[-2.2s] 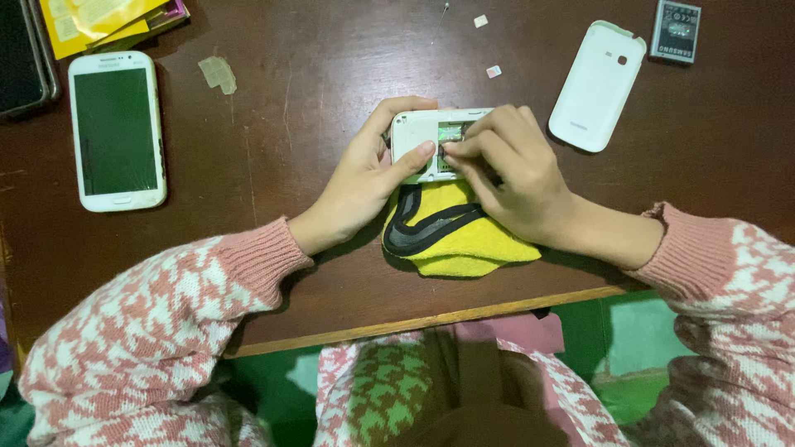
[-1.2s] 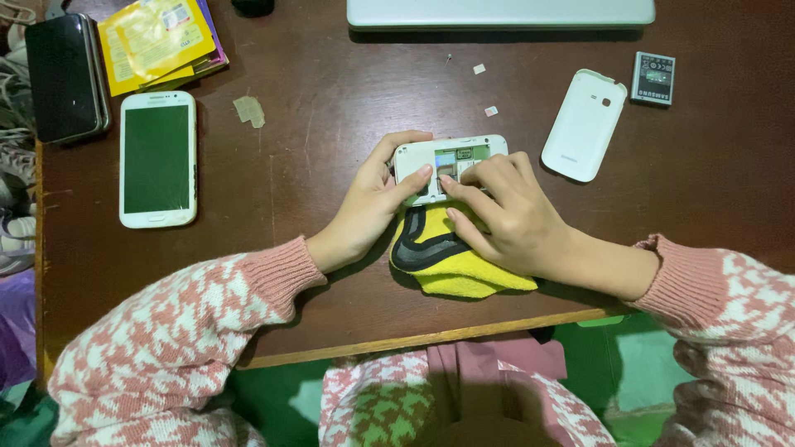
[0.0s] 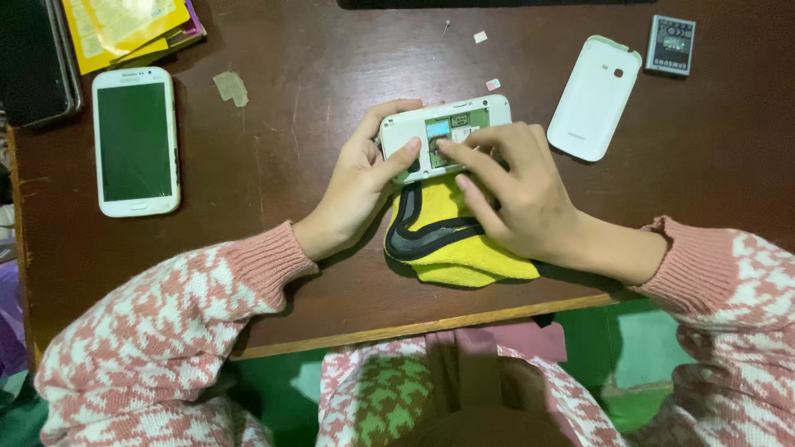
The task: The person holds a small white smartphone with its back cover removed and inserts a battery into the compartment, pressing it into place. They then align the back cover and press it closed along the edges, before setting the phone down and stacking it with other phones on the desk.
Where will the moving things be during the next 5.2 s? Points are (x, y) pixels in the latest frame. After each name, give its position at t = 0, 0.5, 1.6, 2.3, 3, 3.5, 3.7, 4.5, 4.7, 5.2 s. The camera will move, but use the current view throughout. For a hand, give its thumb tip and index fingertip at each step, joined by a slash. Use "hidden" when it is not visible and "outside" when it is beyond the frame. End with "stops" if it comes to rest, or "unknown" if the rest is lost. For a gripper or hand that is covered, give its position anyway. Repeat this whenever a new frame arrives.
small white keypad smartphone: (446, 139) (442, 137) (442, 145) (443, 139) (444, 142) (443, 140) (426, 111) (436, 119) (443, 127) (429, 108)
left hand: (415, 144)/(419, 108) (413, 141)/(416, 105) (417, 147)/(421, 113) (412, 141)/(420, 110) (416, 143)/(422, 111) (411, 141)/(419, 109) (386, 123)/(388, 91) (394, 126)/(402, 96) (404, 128)/(412, 98) (385, 117)/(389, 86)
right hand: (465, 181)/(449, 147) (456, 189)/(440, 152) (450, 189)/(443, 164) (451, 190)/(442, 154) (451, 190)/(441, 153) (459, 192)/(444, 152) (446, 234)/(434, 195) (449, 176)/(434, 143) (460, 184)/(439, 150) (475, 155)/(467, 135)

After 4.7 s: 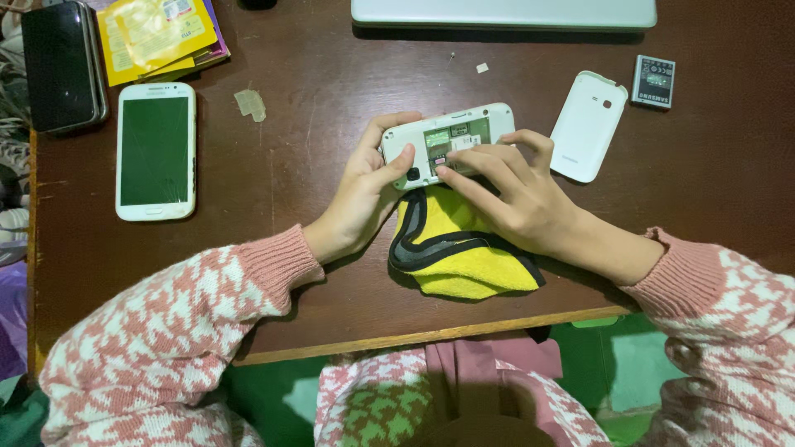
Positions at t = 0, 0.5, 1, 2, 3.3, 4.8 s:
small white keypad smartphone: (448, 147) (436, 128) (438, 132) (440, 131) (437, 137) (444, 143)
left hand: (411, 146)/(420, 119) (394, 135)/(399, 107) (398, 137)/(403, 111) (393, 131)/(407, 104) (408, 153)/(408, 118) (412, 145)/(421, 119)
right hand: (463, 201)/(444, 167) (478, 174)/(471, 155) (468, 178)/(460, 161) (493, 167)/(480, 139) (457, 180)/(448, 153) (454, 188)/(440, 155)

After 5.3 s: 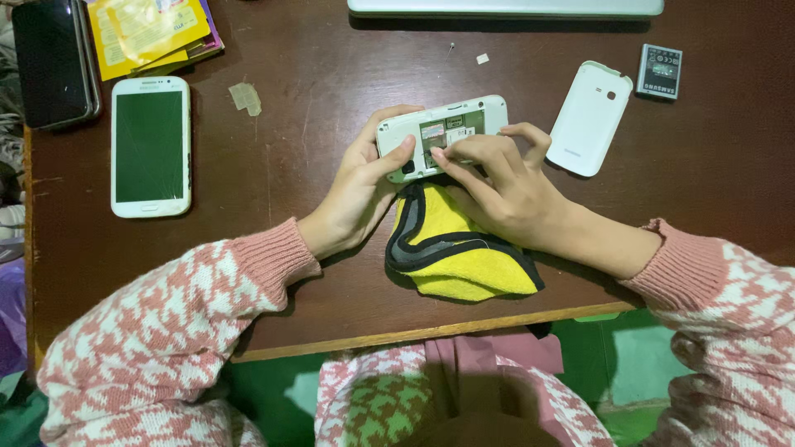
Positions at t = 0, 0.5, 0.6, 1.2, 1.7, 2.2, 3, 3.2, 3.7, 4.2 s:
right hand: (447, 188)/(439, 153) (449, 189)/(436, 154) (448, 189)/(435, 153) (460, 180)/(442, 154) (454, 184)/(443, 149) (450, 186)/(440, 153) stops

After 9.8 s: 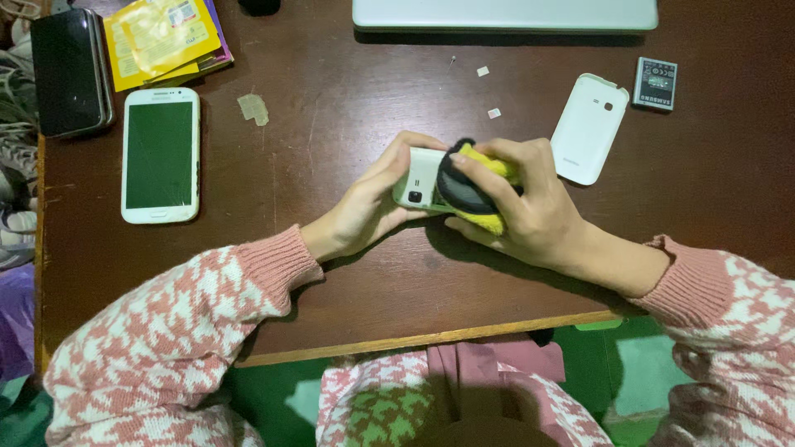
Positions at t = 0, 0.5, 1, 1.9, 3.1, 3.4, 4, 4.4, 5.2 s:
small white keypad smartphone: (435, 181) (454, 151) (443, 163) (447, 241) (429, 177) (449, 195) (415, 215) (472, 137) (466, 148)
yellow and grey cleaning cloth: (478, 186) (503, 176) (549, 137) (496, 207) (491, 154) (516, 169) (468, 177) (452, 188) (454, 194)
left hand: (404, 146)/(441, 151) (443, 208)/(446, 150) (407, 151)/(439, 141) (450, 213)/(442, 230) (417, 160)/(443, 165) (424, 181)/(467, 178) (416, 168)/(460, 176) (378, 140)/(458, 164) (403, 139)/(460, 152)
right hand: (458, 216)/(461, 160) (493, 161)/(506, 130) (535, 138)/(567, 87) (474, 195)/(482, 165) (480, 218)/(507, 120) (507, 173)/(509, 133) (441, 242)/(431, 183) (440, 215)/(402, 209) (443, 209)/(411, 196)

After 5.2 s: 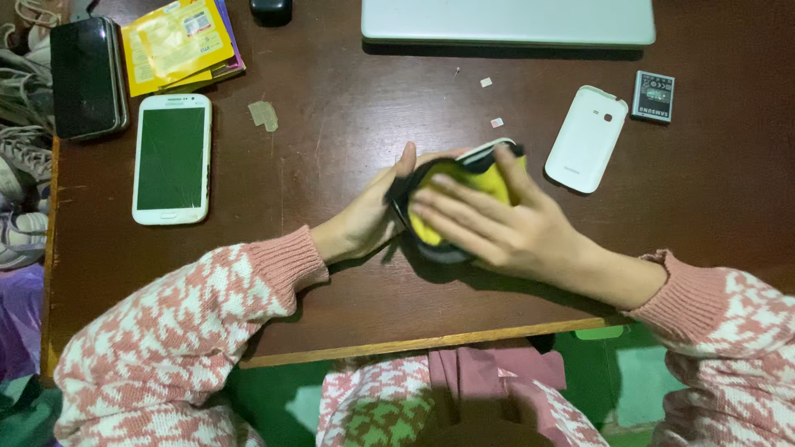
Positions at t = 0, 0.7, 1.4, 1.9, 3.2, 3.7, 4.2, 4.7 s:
small white keypad smartphone: (470, 158) (410, 203) (418, 224) (441, 208) (413, 138) (429, 164) (421, 176) (431, 176)
yellow and grey cleaning cloth: (457, 202) (475, 191) (463, 215) (493, 205) (481, 220) stops
Samsung phone battery: (653, 97) (653, 97) (653, 97) (653, 97) hidden (653, 92) (649, 56) (528, 152)
left hand: (408, 148)/(463, 162) (419, 152)/(446, 156) (427, 190)/(448, 201) (428, 181)/(459, 181) (387, 138)/(395, 105) (398, 168)/(410, 136) (430, 191)/(397, 104) (414, 164)/(419, 136)
right hand: (446, 216)/(415, 204) (454, 208)/(436, 188) (465, 224)/(449, 181) (486, 208)/(492, 171) (646, 68)/(667, 38) (621, 119)/(662, 45) (642, 51)/(655, 30) (533, 155)/(543, 115)

